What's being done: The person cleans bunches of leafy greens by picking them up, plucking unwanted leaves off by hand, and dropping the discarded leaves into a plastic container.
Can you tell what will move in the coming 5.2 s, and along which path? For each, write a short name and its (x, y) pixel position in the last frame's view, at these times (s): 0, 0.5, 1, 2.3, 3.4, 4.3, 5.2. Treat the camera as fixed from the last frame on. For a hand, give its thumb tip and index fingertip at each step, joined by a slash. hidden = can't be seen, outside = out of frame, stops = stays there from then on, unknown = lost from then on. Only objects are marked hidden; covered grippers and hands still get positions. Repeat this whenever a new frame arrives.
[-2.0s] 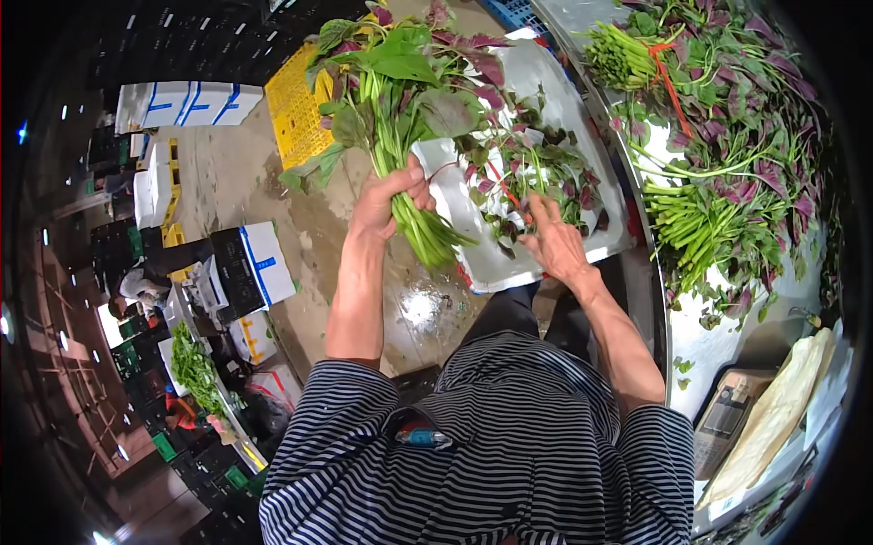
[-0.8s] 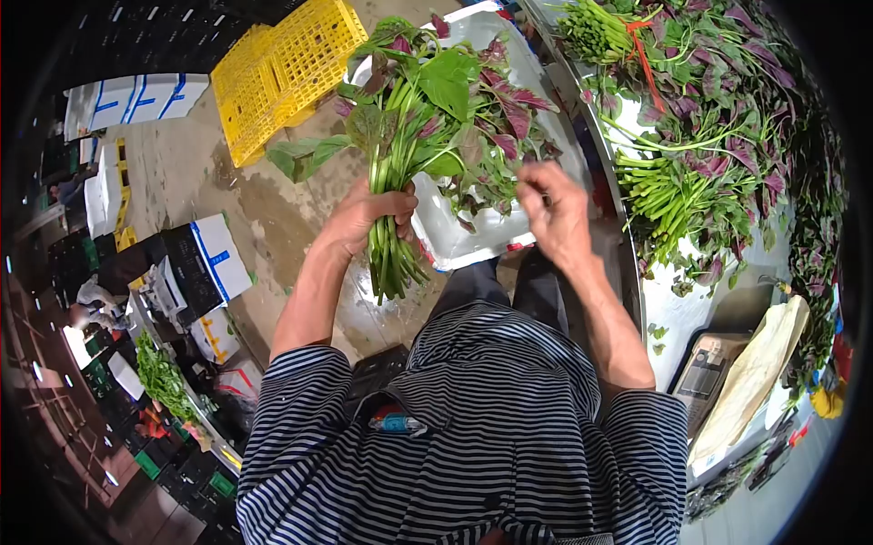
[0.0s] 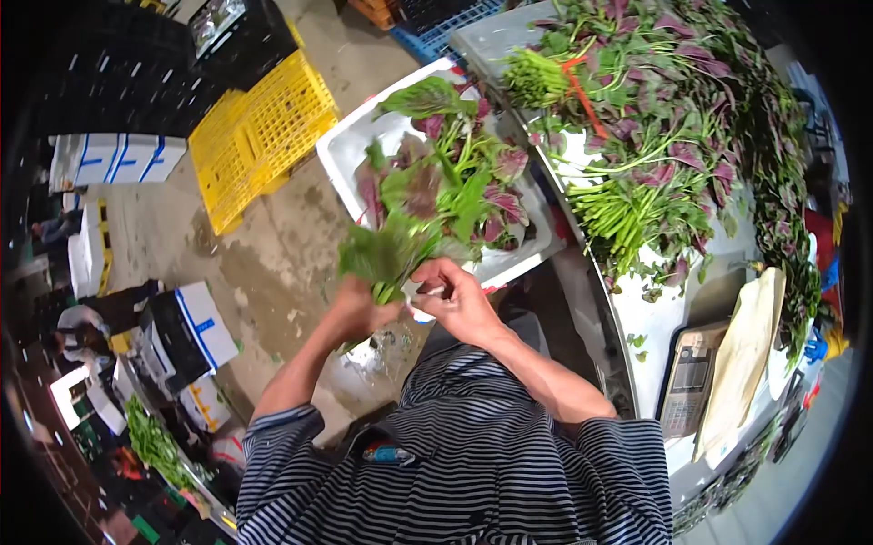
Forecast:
bunch of green and purple amaranth: (426, 204) (411, 191) (405, 218) (444, 242) (435, 229) (437, 243) (446, 253)
left hand: (399, 305)/(391, 283) (397, 344)/(393, 308) (381, 369)/(382, 336) (391, 360)/(402, 344) (380, 332)/(384, 315) (363, 351)/(365, 338) (357, 335)/(355, 336)
right hand: (422, 301)/(421, 270) (428, 282)/(443, 229) (626, 168)/(619, 148) (551, 197)/(549, 180) (669, 135)/(661, 131) (575, 200)/(577, 181) (606, 190)/(608, 184)

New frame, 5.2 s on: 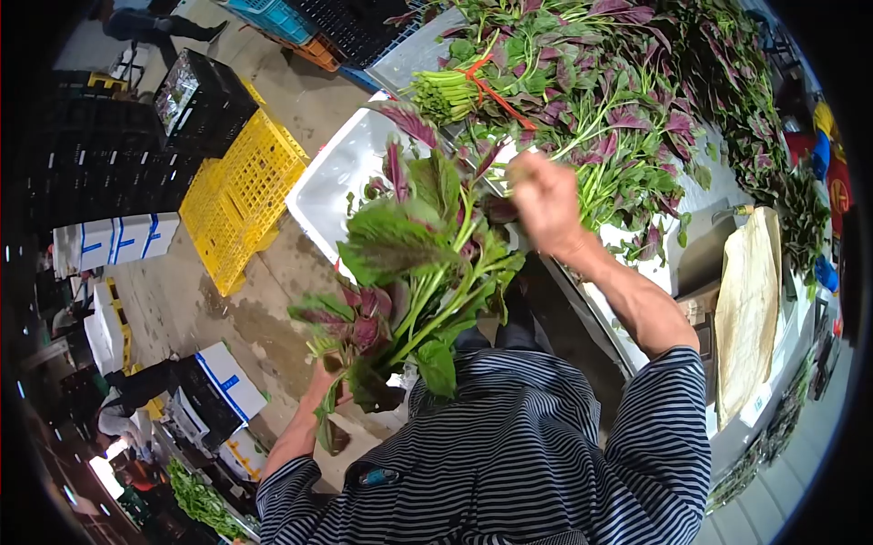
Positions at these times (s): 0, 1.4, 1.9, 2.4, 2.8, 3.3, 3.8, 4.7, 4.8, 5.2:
bunch of green and purple amaranth: (413, 279) (441, 284) (424, 297) (421, 295) (326, 284) (271, 284) (321, 292) (281, 274) (281, 269) (286, 263)
left hand: (347, 369)/(345, 371) (354, 375)/(350, 374) (345, 375)/(342, 375) (358, 388)/(360, 383) (309, 380)/(319, 378) (287, 398)/(290, 382) (311, 405)/(311, 388) (305, 386)/(307, 379) (303, 382)/(306, 377) (313, 383)/(304, 368)
right hand: (510, 192)/(509, 186) (538, 207)/(529, 194) (532, 224)/(523, 212) (557, 189)/(558, 182) (537, 230)/(526, 226) (411, 184)/(410, 154) (371, 171)/(364, 162) (424, 189)/(415, 178) (401, 215)/(387, 198) (396, 221)/(384, 202)

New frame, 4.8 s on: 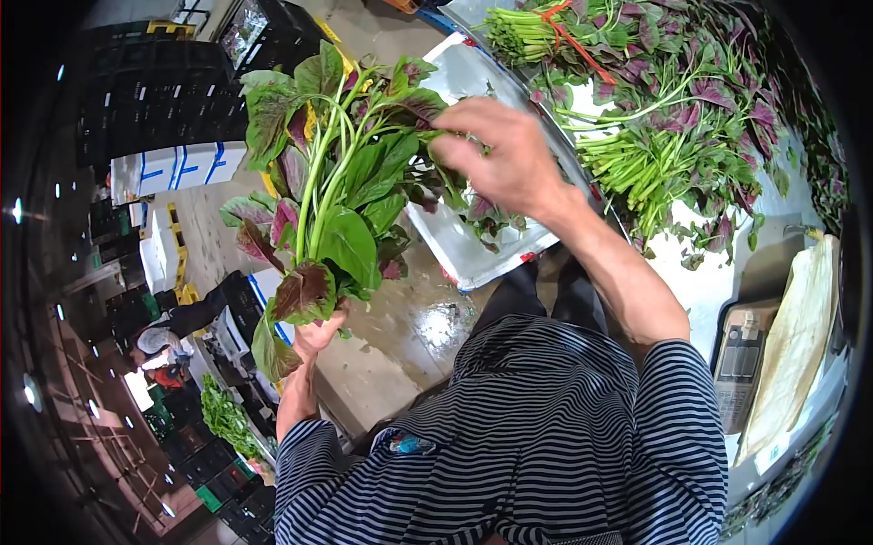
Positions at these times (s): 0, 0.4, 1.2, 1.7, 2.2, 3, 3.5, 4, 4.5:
bunch of green and purple amaranth: (334, 191) (341, 185) (370, 189) (310, 168) (271, 155) (342, 171) (363, 167) (398, 167) (392, 177)
left hand: (339, 306)/(343, 302) (349, 308)/(342, 292) (361, 306)/(354, 287) (307, 290)/(304, 281) (269, 289)/(271, 283) (341, 317)/(332, 293) (349, 308)/(341, 287) (364, 297)/(358, 288) (365, 301)/(358, 282)
right hand: (459, 140)/(446, 121) (454, 148)/(442, 126) (470, 118)/(470, 119) (529, 136)/(526, 135) (515, 164)/(512, 153) (423, 81)/(418, 70) (438, 94)/(441, 108) (466, 102)/(464, 103) (468, 99)/(469, 102)

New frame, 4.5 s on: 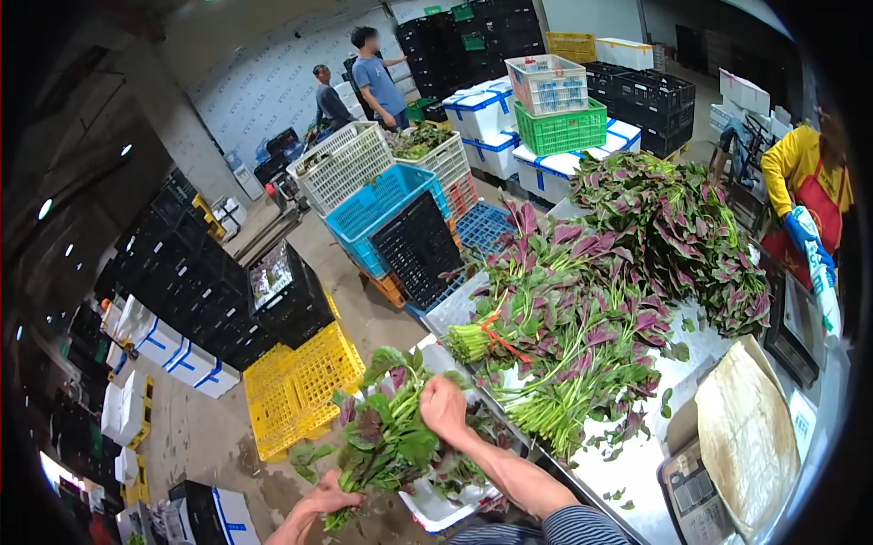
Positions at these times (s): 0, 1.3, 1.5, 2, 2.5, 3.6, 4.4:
bunch of green and purple amaranth: (386, 429) (315, 385) (326, 387) (336, 392) (350, 402) (316, 373) (362, 385)
left hand: (360, 500)/(355, 490) (292, 468)/(288, 465) (300, 477)/(295, 473) (313, 482)/(301, 483) (321, 481)/(314, 480) (296, 442)/(296, 442) (358, 463)/(354, 454)
right hand: (433, 387)/(434, 389) (444, 379)/(438, 372) (417, 376)/(410, 370) (403, 393)/(403, 385) (445, 364)/(440, 362) (438, 443)/(436, 431) (385, 395)/(381, 383)

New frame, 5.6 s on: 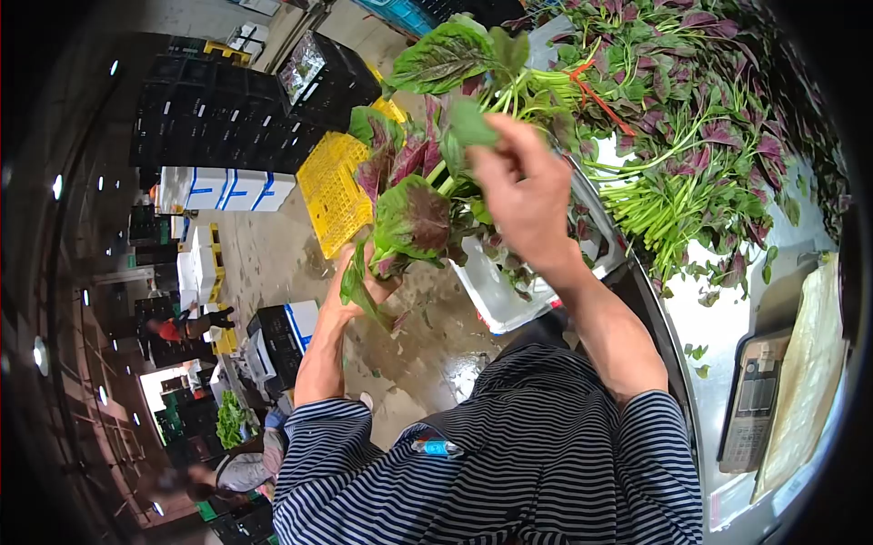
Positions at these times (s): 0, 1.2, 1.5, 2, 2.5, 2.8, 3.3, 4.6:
bunch of green and purple amaranth: (430, 170) (397, 238) (398, 245) (393, 246) (400, 252) (416, 244) (404, 243) (408, 239)
left hand: (396, 274)/(394, 245) (310, 234)/(310, 223) (309, 231)/(308, 219) (300, 223)/(297, 222) (290, 224)/(287, 226) (289, 222)/(286, 223) (292, 227)/(289, 222) (330, 242)/(324, 245)
right hand: (477, 164)/(486, 121) (420, 282)/(408, 209) (420, 283)/(411, 226) (424, 302)/(408, 250) (427, 329)/(407, 260) (429, 346)/(429, 261) (517, 246)/(514, 206) (510, 233)/(512, 223)

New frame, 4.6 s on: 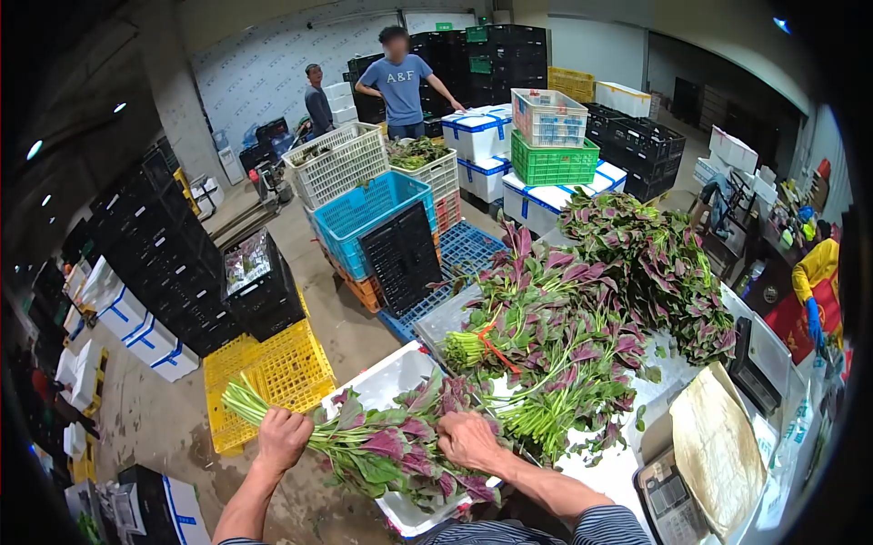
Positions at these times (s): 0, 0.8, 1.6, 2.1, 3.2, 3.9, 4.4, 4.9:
bunch of green and purple amaranth: (371, 439) (343, 451) (333, 448) (366, 464) (413, 481) (410, 483) (414, 484) (417, 486)
left hand: (306, 430)/(303, 431) (281, 452)/(279, 453) (272, 461)/(272, 458) (312, 491)/(309, 484) (359, 515)/(358, 507) (360, 518)/(358, 510) (364, 518)/(361, 510) (367, 519)/(364, 511)
right hand: (444, 437)/(444, 431) (459, 428)/(459, 431) (479, 477)/(479, 475) (505, 501)/(504, 499) (542, 533)/(547, 535) (542, 529)/(545, 532) stops

